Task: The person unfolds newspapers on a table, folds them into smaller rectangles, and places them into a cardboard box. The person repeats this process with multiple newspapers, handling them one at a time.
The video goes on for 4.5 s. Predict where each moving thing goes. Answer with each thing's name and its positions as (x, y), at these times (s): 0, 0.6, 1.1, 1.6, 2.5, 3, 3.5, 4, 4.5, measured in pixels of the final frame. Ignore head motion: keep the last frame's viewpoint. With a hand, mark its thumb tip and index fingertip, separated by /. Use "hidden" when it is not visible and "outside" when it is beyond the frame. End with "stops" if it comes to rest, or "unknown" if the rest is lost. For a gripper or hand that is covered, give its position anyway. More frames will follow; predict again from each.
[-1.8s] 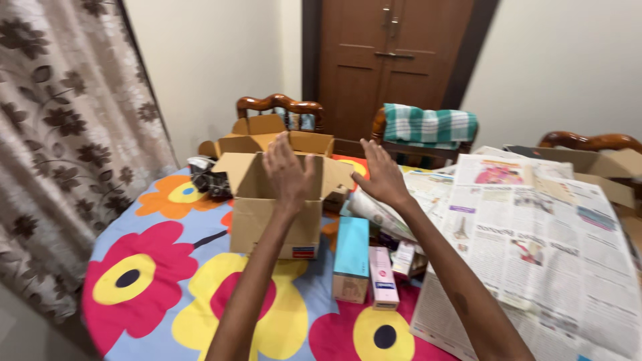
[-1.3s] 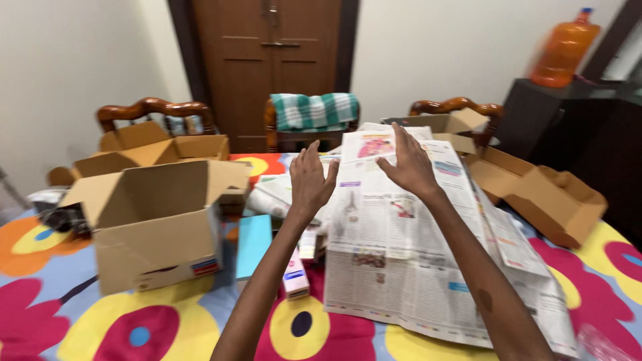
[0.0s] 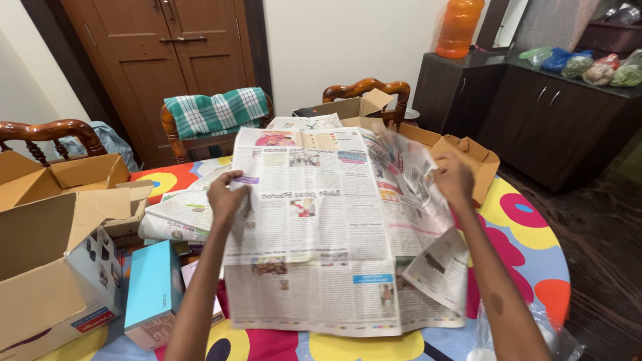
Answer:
large newspaper sheet with pink photo and blue masthead: (341, 226) (341, 225) (337, 223) (341, 225) (330, 206) (330, 206) (331, 207) (327, 227) (329, 220)
left hand: (248, 188)/(238, 173) (206, 200)/(198, 189) (219, 185)/(208, 176) (317, 225)/(318, 181) (307, 197)/(302, 192) (269, 144)/(249, 126) (252, 141)/(253, 135) (234, 139)/(231, 127) (214, 130)/(211, 115)
right hand: (438, 171)/(438, 158) (465, 187)/(465, 180) (392, 200)/(387, 182) (356, 226)/(365, 183) (362, 200)/(352, 153) (386, 199)/(395, 171) (435, 247)/(442, 250) (457, 201)/(452, 203) (480, 152)/(482, 143)

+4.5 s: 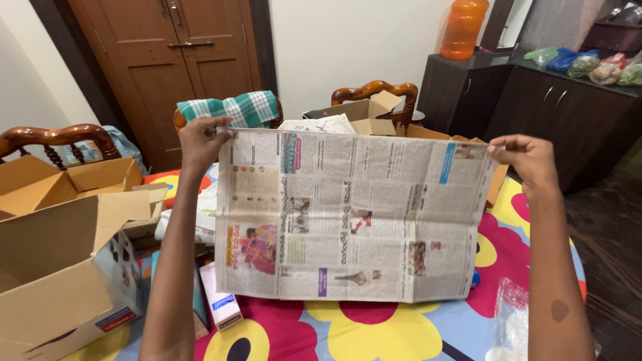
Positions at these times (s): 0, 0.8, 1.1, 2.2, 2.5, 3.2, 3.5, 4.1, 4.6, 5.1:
large newspaper sheet with pink photo and blue masthead: (349, 216) (336, 161) (319, 162) (316, 220) (320, 214) (334, 215) (323, 219) (268, 236) (272, 235) (268, 241)
left hand: (232, 132)/(229, 117) (148, 82)/(143, 87) (126, 71)/(119, 65) (212, 198)/(195, 183) (247, 177)/(227, 165) (325, 202)/(308, 183) (318, 201)/(294, 178) (188, 234)/(189, 233) (180, 236)/(200, 232) (188, 236)/(202, 232)
right hand: (491, 151)/(493, 142) (518, 73)/(515, 75) (469, 55)/(467, 59) (408, 158)/(404, 165) (415, 171)/(411, 174) (401, 152)/(392, 127) (356, 151)/(350, 126) (262, 164)/(265, 136) (203, 225)/(207, 198) (211, 219)/(222, 205)

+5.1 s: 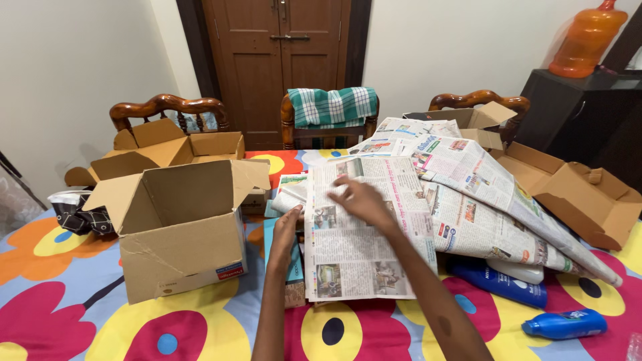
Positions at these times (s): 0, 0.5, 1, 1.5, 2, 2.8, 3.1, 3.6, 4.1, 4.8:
large newspaper sheet with pink photo and blue masthead: (369, 229) (370, 226) (372, 225) (378, 207) (380, 197) (340, 199) (328, 197) (295, 214) (275, 245) (276, 245)
small newspaper sheet with pink headline and group photos: (481, 180) (481, 180) (481, 180) (481, 180) (481, 180) (481, 180) (481, 180) (481, 180) (481, 180) (499, 177)
left hand: (297, 209)/(305, 207) (312, 218)/(301, 203) (319, 217)/(312, 199) (312, 206)/(296, 185) (327, 207)/(332, 206) (316, 205)/(315, 195) (313, 204)/(316, 197) (271, 207)/(273, 198) (256, 238)/(242, 226) (360, 194)/(350, 170)
right hand: (327, 196)/(333, 186) (417, 213)/(433, 197) (426, 213)/(423, 191) (442, 177)/(442, 169) (439, 164)/(439, 157) (374, 202)/(369, 183) (331, 222)/(327, 206) (329, 230)/(327, 216) (368, 225)/(367, 210) (483, 201)/(484, 183)

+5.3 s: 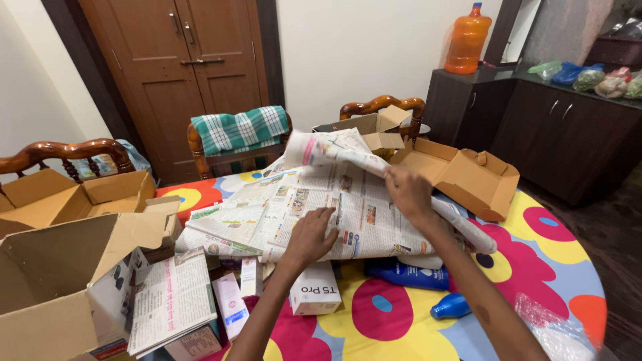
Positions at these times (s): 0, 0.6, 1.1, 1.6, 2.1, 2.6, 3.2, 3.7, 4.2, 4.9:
small newspaper sheet with pink headline and group photos: (386, 172) (355, 152) (350, 207) (353, 239) (343, 236) (345, 220) (341, 240) (341, 236) (343, 245) (331, 240)
left hand: (336, 231)/(332, 208) (341, 191)/(344, 189) (327, 197)/(332, 205) (324, 213)/(324, 204) (310, 216)/(306, 208) (272, 211)/(270, 208) (275, 226)/(267, 214) (271, 222)/(270, 217) (269, 225)/(272, 229) (266, 223)/(262, 212)
right hand: (387, 176)/(386, 175) (382, 108)/(375, 108) (370, 167)/(367, 165) (314, 203)/(329, 190) (379, 175)/(373, 166) (401, 194)/(400, 185) (397, 203)/(398, 189) (403, 198)/(401, 189) (408, 192)/(405, 197) (393, 203)/(393, 188)

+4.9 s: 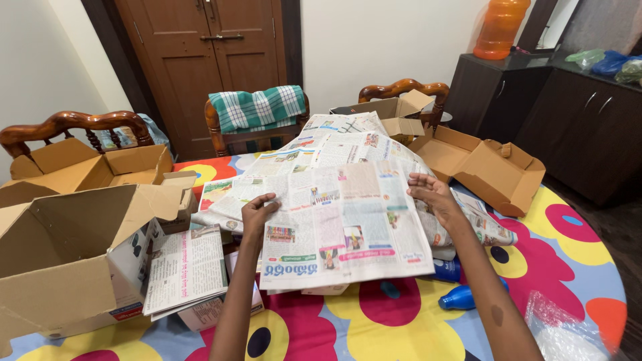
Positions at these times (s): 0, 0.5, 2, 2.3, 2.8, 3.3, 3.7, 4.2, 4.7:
small newspaper sheet with pink headline and group photos: (346, 223) (337, 210) (304, 209) (308, 215) (308, 213) (307, 228) (276, 222) (229, 210) (227, 234)
left hand: (280, 205)/(276, 194) (280, 211)/(276, 195) (269, 206)/(275, 199) (284, 221)/(271, 196) (286, 217)/(282, 197) (269, 219)/(269, 209) (238, 207)/(239, 203) (173, 227)/(173, 220) (197, 243)/(182, 225)
right hand: (409, 192)/(410, 177) (405, 194)/(407, 181) (282, 215)/(290, 201) (329, 200)/(336, 182) (338, 204)/(340, 184) (335, 199)/(336, 190) (305, 185)/(309, 178) (272, 210)/(273, 197) (227, 273)/(231, 263)

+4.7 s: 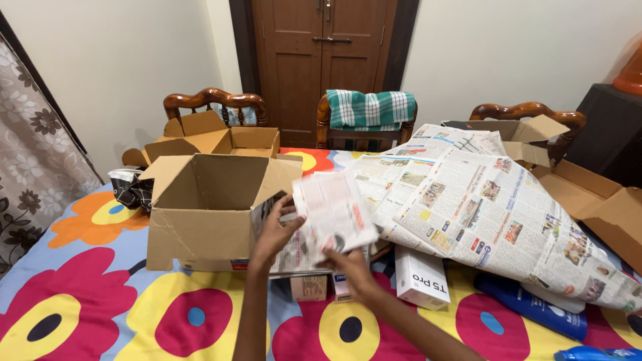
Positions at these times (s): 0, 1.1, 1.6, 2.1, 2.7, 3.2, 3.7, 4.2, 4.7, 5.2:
small newspaper sheet with pink headline and group photos: (333, 216) (300, 239) (303, 236) (293, 238) stops
large newspaper sheet with many small photos and adverts: (487, 211) (487, 211) (487, 211) (487, 211) (485, 213) (500, 200) (561, 182) (578, 168) (555, 182) (512, 211)
folded newspaper with green pictures: (386, 186) (386, 186) (386, 186) (386, 186) (386, 186) (386, 186) (401, 181) (386, 188) (384, 201) (347, 201)
left hand: (303, 218)/(291, 198) (296, 243)/(285, 231) (303, 235)/(288, 220) (391, 220)/(383, 197) (407, 221)/(396, 198) (407, 183)/(402, 166) (380, 193)/(388, 177) (361, 203)/(379, 197) (393, 260)/(398, 236) (390, 192)/(391, 190)
right hand: (325, 251)/(327, 244) (324, 267)/(320, 247) (348, 260)/(344, 241) (447, 226)/(448, 209) (522, 244)/(552, 219) (467, 223)/(463, 216) (565, 145)/(564, 142) outside outside (593, 104)/(626, 85)

